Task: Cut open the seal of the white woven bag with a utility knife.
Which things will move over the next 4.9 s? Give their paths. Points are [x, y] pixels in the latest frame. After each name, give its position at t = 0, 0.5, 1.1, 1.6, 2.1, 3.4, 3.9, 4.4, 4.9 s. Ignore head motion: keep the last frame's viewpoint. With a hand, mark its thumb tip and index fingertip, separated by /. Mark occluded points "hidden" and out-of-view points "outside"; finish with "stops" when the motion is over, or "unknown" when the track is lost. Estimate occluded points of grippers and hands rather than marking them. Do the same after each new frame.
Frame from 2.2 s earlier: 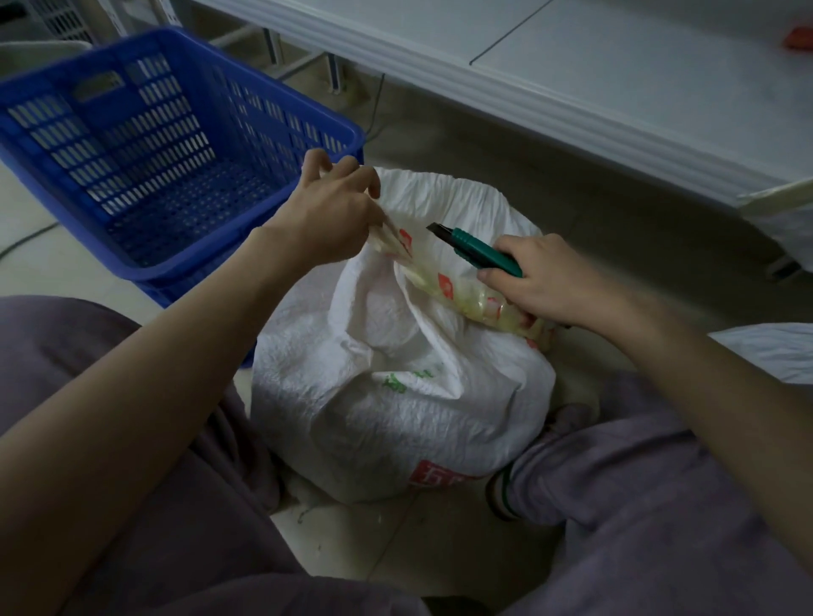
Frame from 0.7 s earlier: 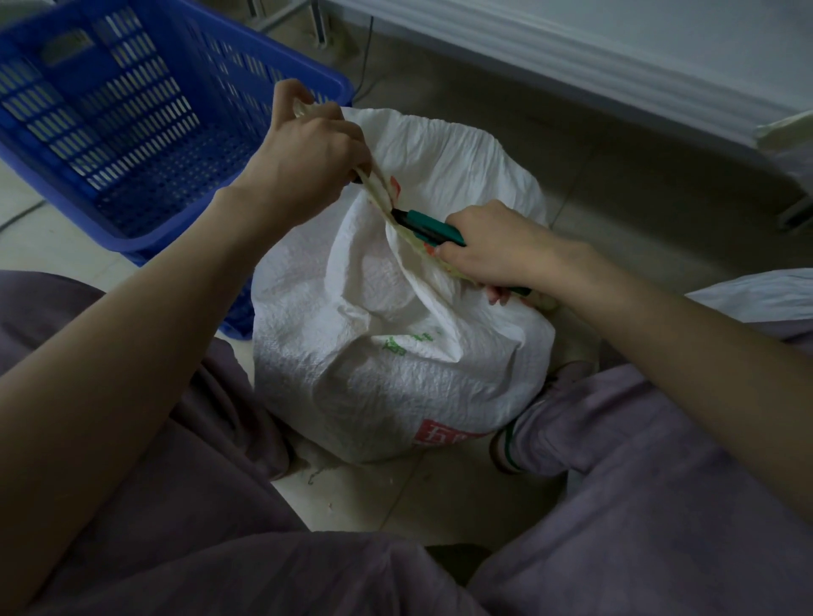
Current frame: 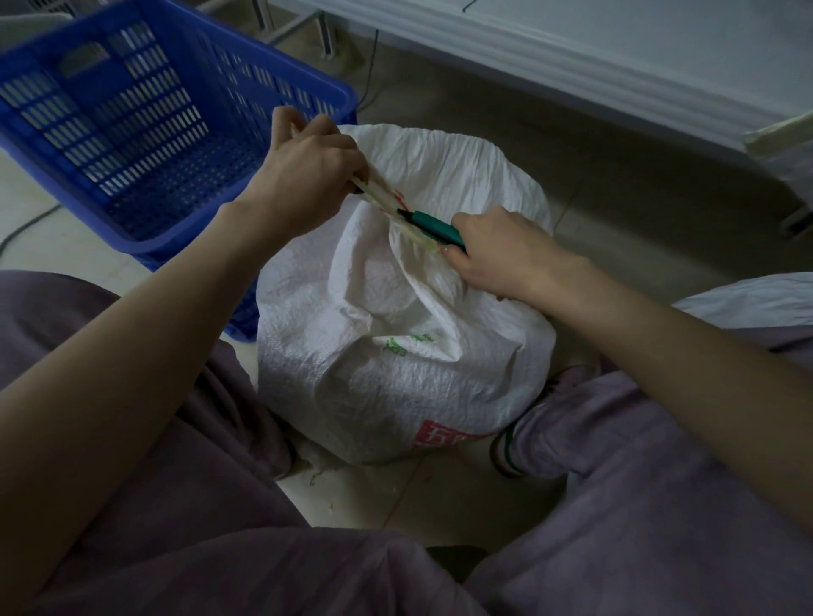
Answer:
green utility knife: [447, 234] [458, 245] [460, 253] [473, 194] [465, 143] [487, 165] [484, 143] [516, 98] [524, 105]
left hand: [349, 173]/[353, 168] [349, 170]/[355, 161] [338, 177]/[346, 175] [358, 153]/[337, 152] [358, 152]/[348, 129] [359, 178]/[394, 165] [334, 184]/[388, 171] [342, 225]/[365, 208] [385, 209]/[385, 201]
right hand: [442, 240]/[456, 238] [457, 248]/[471, 248] [464, 258]/[475, 252] [454, 234]/[480, 221] [441, 183]/[460, 154] [442, 193]/[468, 165] [434, 181]/[461, 164] [465, 139]/[496, 112] [491, 137]/[512, 115]

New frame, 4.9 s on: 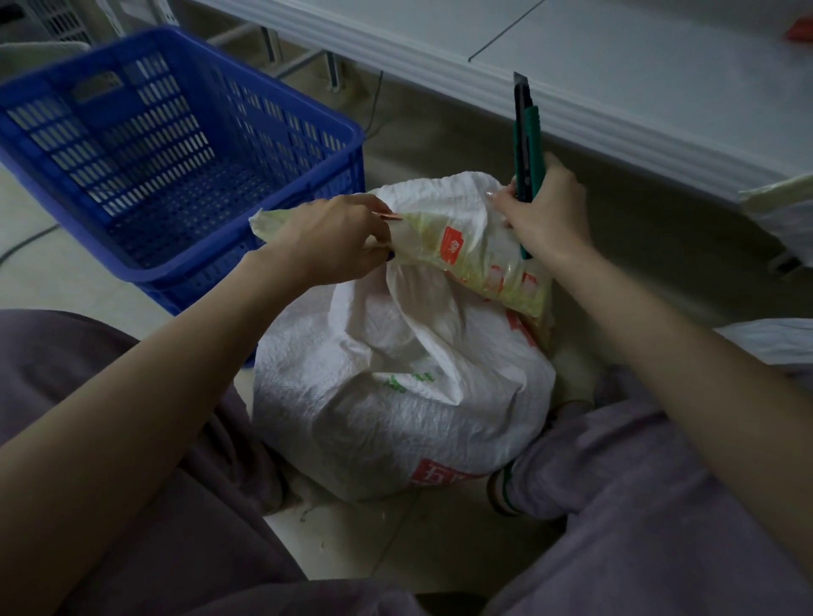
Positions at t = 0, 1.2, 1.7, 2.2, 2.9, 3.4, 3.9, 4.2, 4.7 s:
green utility knife: [528, 155] [473, 278] [487, 271] [455, 285] [464, 277] [461, 272] [447, 268] [475, 267] [494, 264]
left hand: [390, 248]/[390, 239] [390, 252]/[379, 252] [399, 250]/[380, 249] [391, 254]/[388, 248] [392, 234]/[384, 225] [377, 255]/[374, 246] [391, 255]/[382, 240] [384, 241]/[374, 231] [381, 248]/[373, 236]
right hand: [496, 183]/[516, 163] [458, 285]/[473, 284] [466, 281]/[482, 286] [439, 292]/[456, 288] [451, 283]/[468, 279] [443, 279]/[459, 276] [434, 276]/[453, 261] [461, 270]/[479, 267] [472, 273]/[484, 278]

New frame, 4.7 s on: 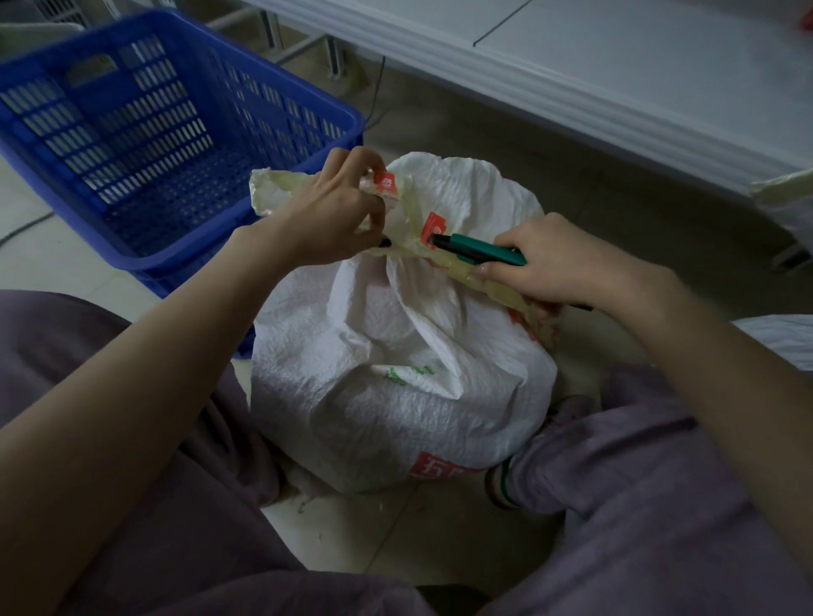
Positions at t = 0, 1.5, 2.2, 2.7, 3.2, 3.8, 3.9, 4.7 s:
green utility knife: [497, 255] [460, 261] [458, 261] [477, 274] [494, 213] [454, 188] [487, 166] [529, 130]
left hand: [381, 237]/[372, 225] [377, 217]/[377, 199] [395, 219]/[392, 195] [392, 231]/[386, 203] [395, 219]/[389, 203] [373, 189]/[363, 190] [382, 203]/[373, 199] [446, 212]/[437, 166]
right hand: [474, 265]/[486, 269] [448, 275]/[473, 275] [468, 271]/[478, 279] [471, 289]/[496, 296] [465, 232]/[487, 227] [410, 225]/[440, 201] [426, 212]/[457, 193] [465, 177]/[508, 150]

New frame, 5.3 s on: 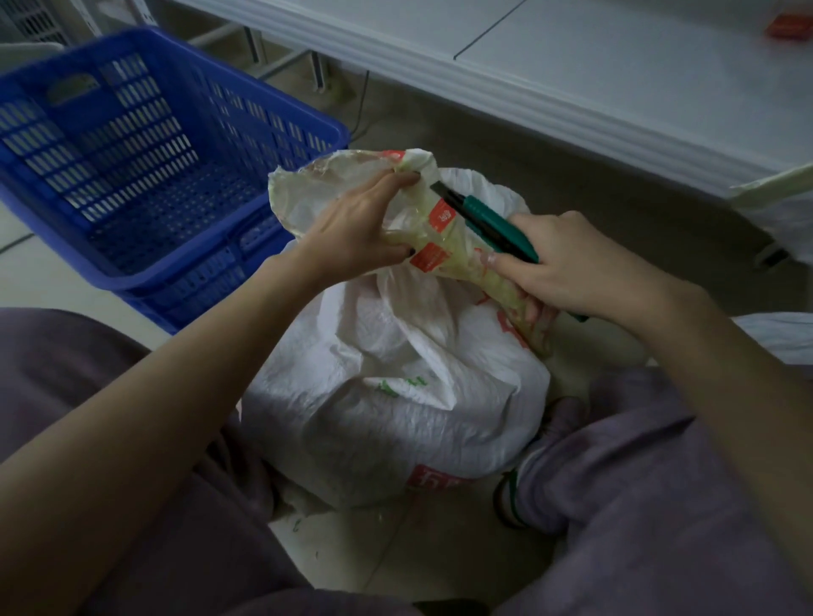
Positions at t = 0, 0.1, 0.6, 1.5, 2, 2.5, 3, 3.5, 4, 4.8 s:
green utility knife: [499, 234] [496, 252] [460, 266] [441, 287] [444, 284] [427, 294] [446, 286] [450, 286] [445, 278] [436, 281]
left hand: [412, 248]/[416, 173] [413, 253]/[418, 177] [406, 264]/[424, 196] [382, 261]/[406, 193] [369, 260]/[389, 190] [372, 276]/[412, 212] [360, 267]/[393, 198] [359, 267]/[393, 200] [361, 257]/[396, 189] [357, 243]/[385, 176]
right hand: [481, 253]/[496, 256] [480, 269]/[492, 270] [454, 281]/[483, 282] [434, 297]/[459, 306] [437, 298]/[452, 300] [426, 299]/[447, 309] [439, 300]/[455, 298] [440, 300]/[460, 294] [435, 292]/[456, 289] [430, 296]/[447, 296]

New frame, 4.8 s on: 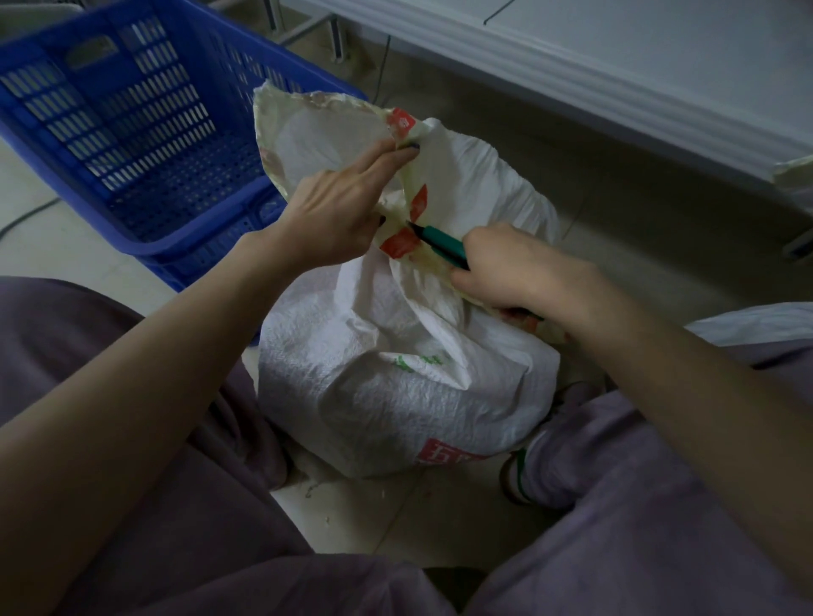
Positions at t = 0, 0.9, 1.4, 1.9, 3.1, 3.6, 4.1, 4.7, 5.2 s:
green utility knife: [457, 254] [463, 183] [489, 128] [489, 128] [517, 99] [514, 152] [546, 133] [498, 202] [475, 223]
left hand: [379, 213]/[411, 143] [393, 232]/[420, 139] [398, 197]/[395, 171] [399, 174]/[399, 162] [412, 151]/[429, 82] [391, 149]/[401, 110] [388, 193]/[412, 134] [406, 208]/[430, 150] [400, 214]/[431, 151]
right hand: [450, 269]/[468, 270] [426, 220]/[453, 206] [451, 154]/[472, 135] [433, 160]/[465, 158] [456, 162]/[488, 130] [465, 223]/[501, 167] [505, 185]/[536, 138] [490, 215]/[499, 194] [458, 225]/[446, 179]

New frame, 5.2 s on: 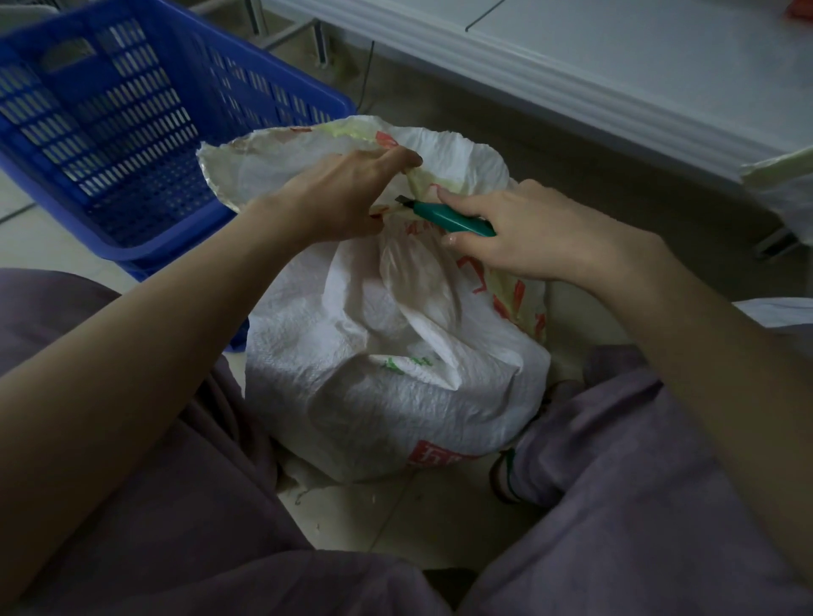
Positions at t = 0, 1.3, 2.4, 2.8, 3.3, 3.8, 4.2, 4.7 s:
white woven bag: [396, 305] [392, 293] [393, 291] [394, 292] [397, 290] [396, 288] [398, 287] [398, 271]
green utility knife: [460, 225] [464, 223] [474, 215] [446, 203] [475, 206] [523, 173] [518, 118] [561, 29]
left hand: [386, 217]/[416, 155] [378, 209]/[401, 135] [358, 193]/[374, 111] [373, 210]/[402, 122] [366, 194]/[386, 106] [363, 153]/[373, 67] [381, 138]/[385, 69] [384, 124]/[377, 40]
right hand: [443, 227]/[431, 182] [450, 223]/[438, 189] [467, 221]/[452, 187] [439, 206]/[423, 181] [469, 207]/[456, 182] [505, 225]/[511, 204] [480, 163]/[495, 149] [494, 76]/[541, 48]

